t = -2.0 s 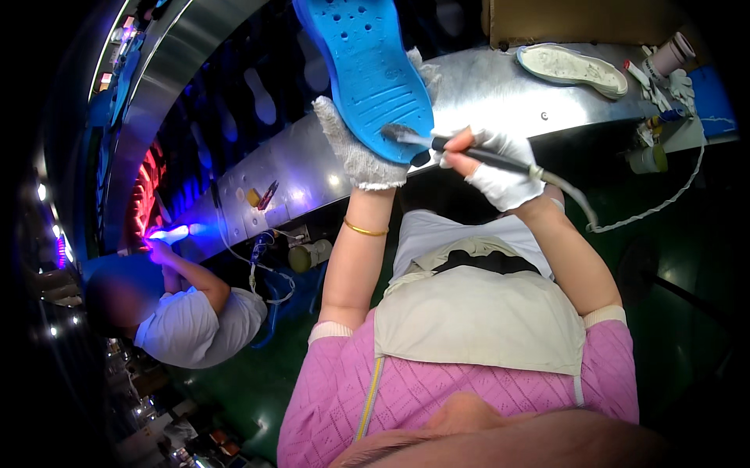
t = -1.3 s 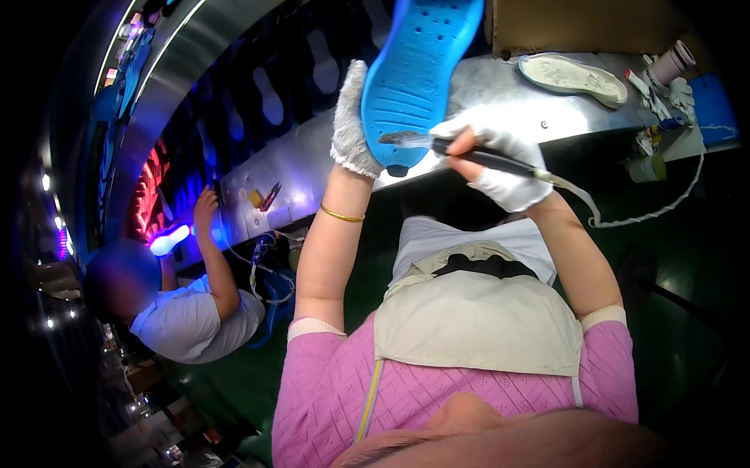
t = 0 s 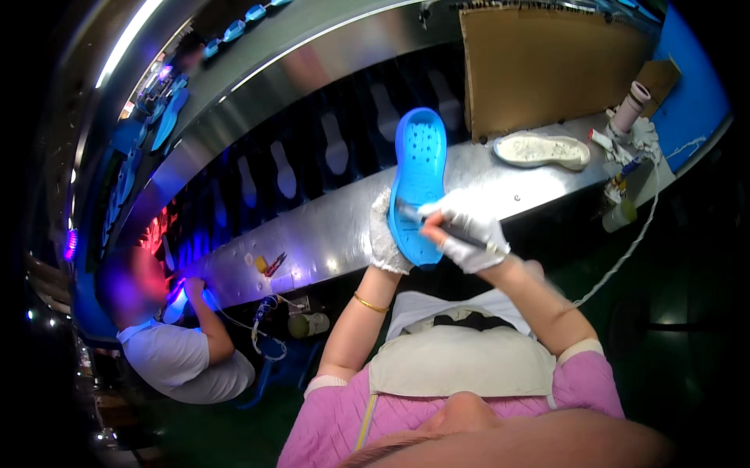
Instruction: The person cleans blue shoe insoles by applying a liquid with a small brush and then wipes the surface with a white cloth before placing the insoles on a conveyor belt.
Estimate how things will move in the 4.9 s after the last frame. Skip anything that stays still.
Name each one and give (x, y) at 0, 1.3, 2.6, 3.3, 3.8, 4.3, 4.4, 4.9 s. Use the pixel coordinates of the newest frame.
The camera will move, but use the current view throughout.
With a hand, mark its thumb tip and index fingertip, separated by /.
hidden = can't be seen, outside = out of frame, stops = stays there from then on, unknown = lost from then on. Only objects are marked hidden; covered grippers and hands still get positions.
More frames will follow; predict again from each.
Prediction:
black-handled brush with tube: (448, 228) (523, 198) (532, 220) (534, 204) (531, 197) (500, 192) (501, 197) (493, 200)
blue shoe sole: (418, 185) (341, 89) hidden outside stops
blue shoe sole: (170, 117) (170, 117) (170, 117) (170, 117) (170, 117) (165, 115) (152, 131) (144, 130)
left hand: (383, 201)/(419, 193) (289, 84)/(363, 68) (108, 300)/(97, 210) (396, 12)/outside (347, 13)/(298, 4) (190, 127)/(191, 126) (180, 127)/(184, 124) (102, 158)/(112, 155)
right hand: (425, 246)/(433, 241) (504, 204)/(513, 199) (492, 222)/(503, 212) (518, 209)/(527, 198) (516, 203)/(524, 192) (492, 200)/(496, 189) (490, 203)/(495, 191) (478, 207)/(480, 196)

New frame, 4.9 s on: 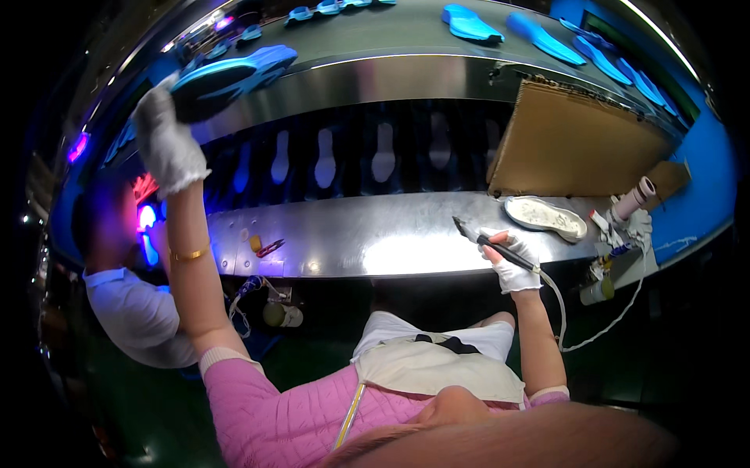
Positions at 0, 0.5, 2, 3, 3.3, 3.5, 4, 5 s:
black-handled brush with tube: (498, 247) (494, 259) (465, 293) (456, 270) (459, 268) (452, 272) (468, 247) (458, 260)
blue shoe sole: (229, 82) (396, 286) (425, 279) (406, 200) (438, 207) (442, 211) (437, 219) (438, 257)
left hand: (159, 87)/(168, 88) (360, 200)/(380, 224) (390, 260)/(430, 265) (345, 212)/(418, 187) (391, 205)/(442, 200) (429, 182)/(441, 202) (442, 189)/(436, 199) (407, 228)/(442, 231)
right hand: (484, 250)/(488, 241) (481, 258)/(489, 250) (450, 296)/(457, 288) (443, 279)/(444, 273) (450, 283)/(451, 274) (439, 280)/(438, 274) (455, 258)/(456, 253) (447, 258)/(452, 250)

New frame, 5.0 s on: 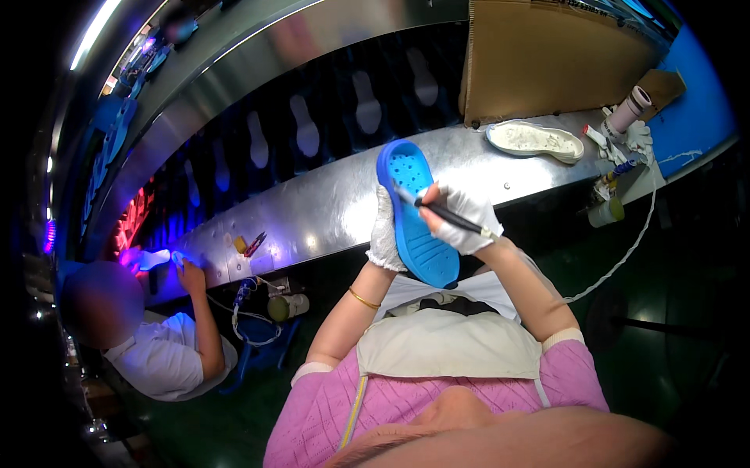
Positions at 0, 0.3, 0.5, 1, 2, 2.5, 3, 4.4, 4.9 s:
black-handled brush with tube: (441, 212) (434, 225) (437, 223) (450, 211) (437, 223) (435, 224) (440, 214) (442, 228) (452, 195)
blue shoe sole: (416, 213) (402, 203) (394, 196) (395, 177) (371, 143) (387, 141) (420, 166) (394, 169) (403, 195)
left hand: (377, 187)/(420, 180) (361, 181)/(405, 172) (351, 175)/(391, 163) (344, 193)/(405, 172) (326, 168)/(377, 142) (332, 151)/(386, 139) (384, 145)/(413, 158) (354, 185)/(395, 173) (364, 203)/(412, 192)
right hand: (428, 211)/(431, 202) (422, 227)/(420, 215) (425, 230)/(422, 216) (434, 219)/(434, 210) (424, 231)/(422, 224) (426, 231)/(427, 220) (430, 231)/(429, 223) (422, 237)/(426, 230) (437, 198)/(440, 192)

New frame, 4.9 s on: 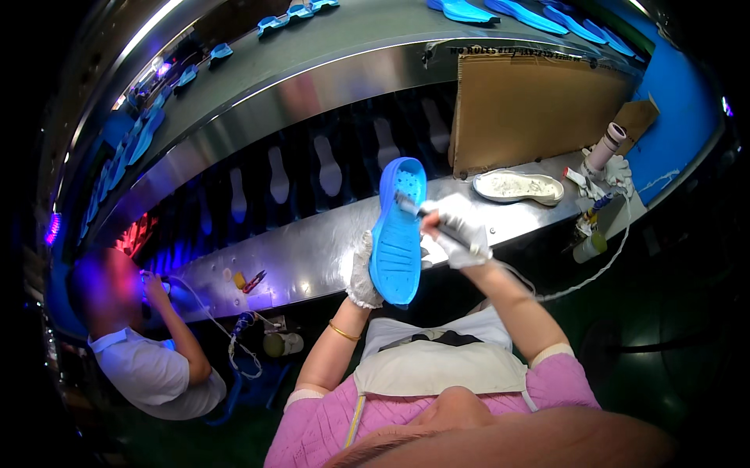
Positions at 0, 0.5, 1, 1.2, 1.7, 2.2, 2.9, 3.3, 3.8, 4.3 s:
black-handled brush with tube: (441, 226) (463, 227) (490, 227) (480, 221) (453, 213) (435, 219) (477, 237) (448, 247) (430, 259) (423, 301)
blue shoe sole: (397, 232) (386, 210) (375, 15) (375, 15) (375, 15) (375, 15) (375, 15) (375, 15) hidden hidden
blue shoe sole: (145, 137) (145, 137) (145, 137) (145, 137) (145, 137) (146, 133) (336, 267) (379, 289) (402, 274) (391, 279)
left hand: (363, 234)/(405, 227) (361, 223)/(380, 199) (323, 26)/(318, 24) (274, 61)/(267, 48) (151, 155)/(136, 141) (161, 136)/(155, 134) (286, 150)/(302, 196) (339, 239)/(397, 236) (355, 242)/(398, 230) (345, 238)/(401, 229)
right hand: (428, 230)/(430, 223) (452, 230)/(450, 225) (471, 231)/(480, 226) (464, 228)/(474, 221) (447, 227)/(451, 216) (425, 229)/(428, 220) (467, 240)/(470, 232) (430, 255)/(436, 247) (409, 262)/(414, 248) (414, 301)/(410, 293)

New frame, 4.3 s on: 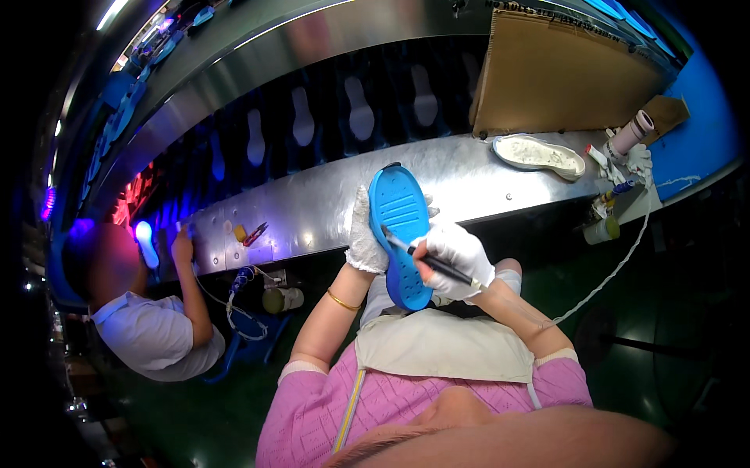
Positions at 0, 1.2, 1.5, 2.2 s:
black-handled brush with tube: (434, 262) (450, 221) (453, 226) (456, 199)
blue shoe sole: (402, 236) (371, 158) (409, 162) (410, 168)
left hand: (354, 189)/(414, 183) (324, 186)/(397, 146) (371, 170)/(421, 159) (410, 137)/(414, 150)
right hand: (424, 262)/(421, 253) (437, 231)/(441, 222) (442, 243)/(443, 233) (445, 207)/(445, 201)

